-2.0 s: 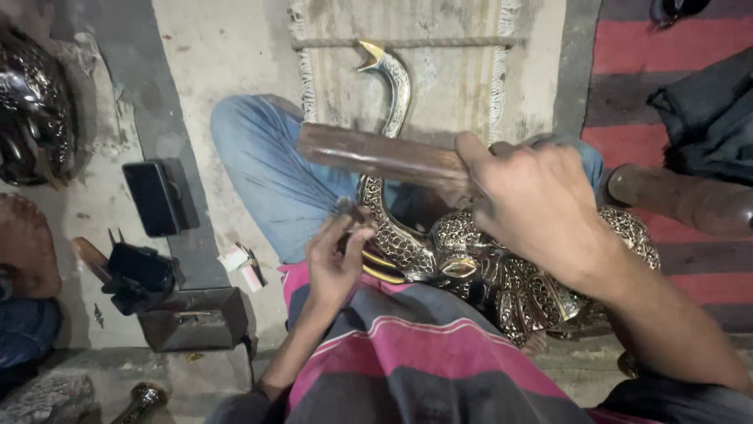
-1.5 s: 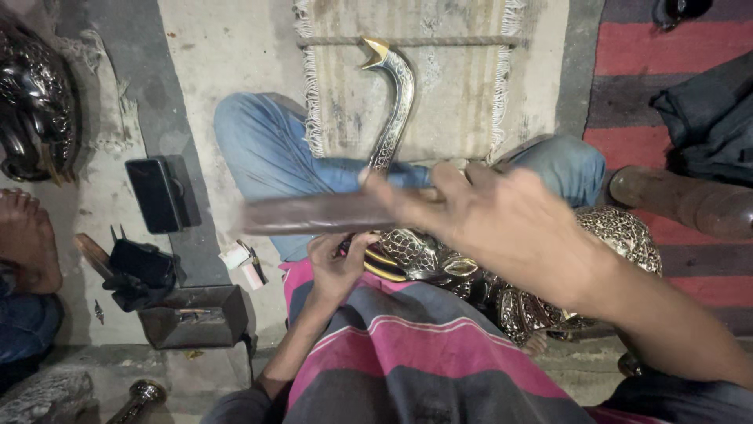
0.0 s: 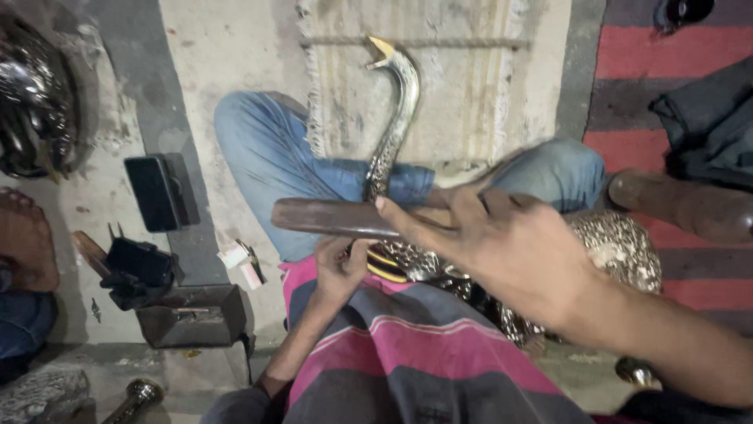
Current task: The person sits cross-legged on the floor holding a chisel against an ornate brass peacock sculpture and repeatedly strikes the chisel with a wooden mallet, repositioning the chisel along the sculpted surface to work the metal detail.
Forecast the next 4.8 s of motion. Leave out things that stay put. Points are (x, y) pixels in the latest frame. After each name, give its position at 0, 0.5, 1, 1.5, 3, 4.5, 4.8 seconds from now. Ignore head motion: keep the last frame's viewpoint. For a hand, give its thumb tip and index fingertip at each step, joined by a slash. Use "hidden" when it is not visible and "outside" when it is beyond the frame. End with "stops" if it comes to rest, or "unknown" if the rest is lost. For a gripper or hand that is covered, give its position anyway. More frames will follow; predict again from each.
wooden mallet: (371, 219) (372, 218) (370, 217) (428, 203) (402, 203) (410, 214) (423, 209)
left hand: (362, 237)/(373, 235) (363, 236)/(373, 233) (363, 230)/(371, 226) (373, 236)/(373, 228) (390, 242)/(395, 239) stops
right hand: (460, 230)/(385, 196) (468, 231)/(392, 195) (457, 223)/(387, 182) (489, 257)/(493, 206) (490, 242)/(484, 206) (501, 248)/(483, 205) (510, 236)/(504, 200)

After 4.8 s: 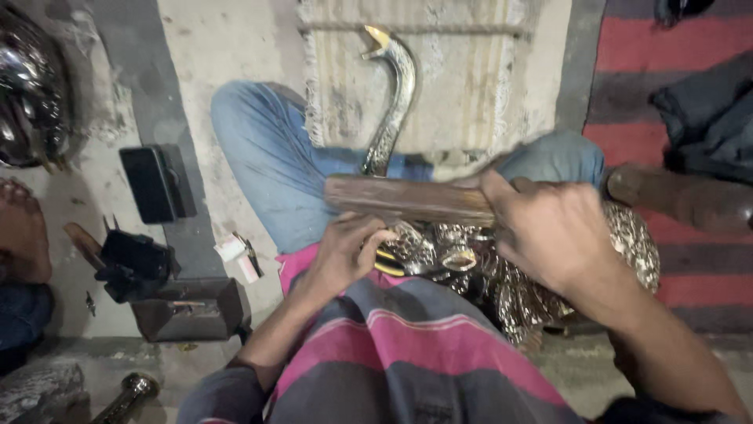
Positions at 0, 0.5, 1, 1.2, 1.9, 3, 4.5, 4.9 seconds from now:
wooden mallet: (421, 201) (418, 209) (448, 186) (429, 207) (418, 213) (425, 207) (494, 220) (468, 204)
small metal chisel: hidden hidden (395, 209) hidden hidden hidden (406, 225) (410, 219)
left hand: (386, 234)/(391, 235) (385, 230)/(390, 224) (393, 230)/(390, 215) (390, 231)/(389, 227) (391, 232)/(393, 222) (389, 235)/(398, 214) (397, 228)/(399, 209) (397, 232)/(410, 211)
right hand: (509, 229)/(503, 193) (514, 231)/(501, 195) (501, 250)/(515, 225) (470, 271)/(495, 200) (477, 272)/(467, 205) (475, 272)/(470, 219) (473, 269)/(517, 244) (460, 276)/(504, 228)

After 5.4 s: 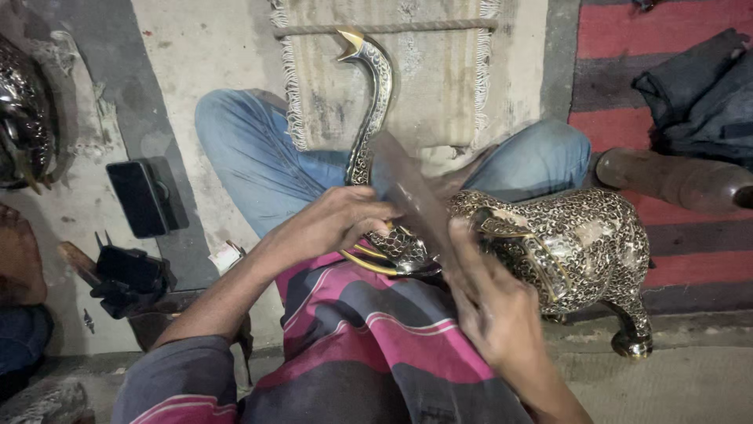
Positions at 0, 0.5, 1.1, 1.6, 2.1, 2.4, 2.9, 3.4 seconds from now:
wooden mallet: (426, 216) (470, 193) (420, 207) (444, 190) (432, 202) (581, 154) (408, 177) (402, 170)
small metal chisel: (400, 218) (400, 220) (397, 217) (399, 210) (395, 212) (377, 203) stops
left hand: (379, 235)/(402, 210) (375, 234)/(403, 212) (362, 231)/(404, 209) (389, 225)/(397, 204) (388, 225)/(397, 204) (380, 221)/(379, 201) (380, 223)/(376, 215) (373, 227)/(375, 218)
right hand: (455, 287)/(461, 225) (463, 259)/(516, 205) (455, 283)/(457, 223) (461, 265)/(488, 202) (465, 274)/(473, 209) (486, 254)/(514, 225) (473, 205)/(476, 178) (458, 212)/(448, 181)

